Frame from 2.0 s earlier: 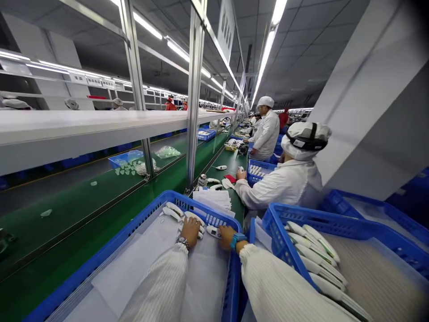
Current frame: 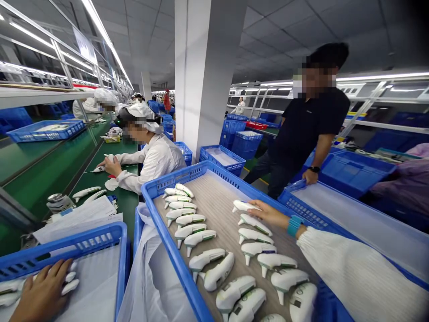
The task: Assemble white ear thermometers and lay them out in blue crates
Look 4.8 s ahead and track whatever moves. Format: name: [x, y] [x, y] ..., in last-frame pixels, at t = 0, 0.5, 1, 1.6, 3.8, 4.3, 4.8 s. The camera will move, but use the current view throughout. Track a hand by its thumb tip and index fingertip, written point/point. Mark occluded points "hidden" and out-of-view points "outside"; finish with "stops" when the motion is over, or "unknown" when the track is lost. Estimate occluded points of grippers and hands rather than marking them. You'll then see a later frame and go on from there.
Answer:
white ear thermometer: [245, 207] [221, 216] [226, 218] [233, 217] [233, 226] stops
bunch of white ear thermometers: hidden hidden [75, 219] [223, 187] [221, 203] stops
pair of white ear thermometers: [9, 292] [9, 292] [9, 292] [9, 292] hidden hidden outside
right hand: [246, 210]/[245, 206] [224, 214]/[223, 210] [239, 222]/[239, 221] [234, 220]/[231, 215] [237, 228]/[231, 220] [232, 226]/[231, 219] [235, 225]/[230, 219]

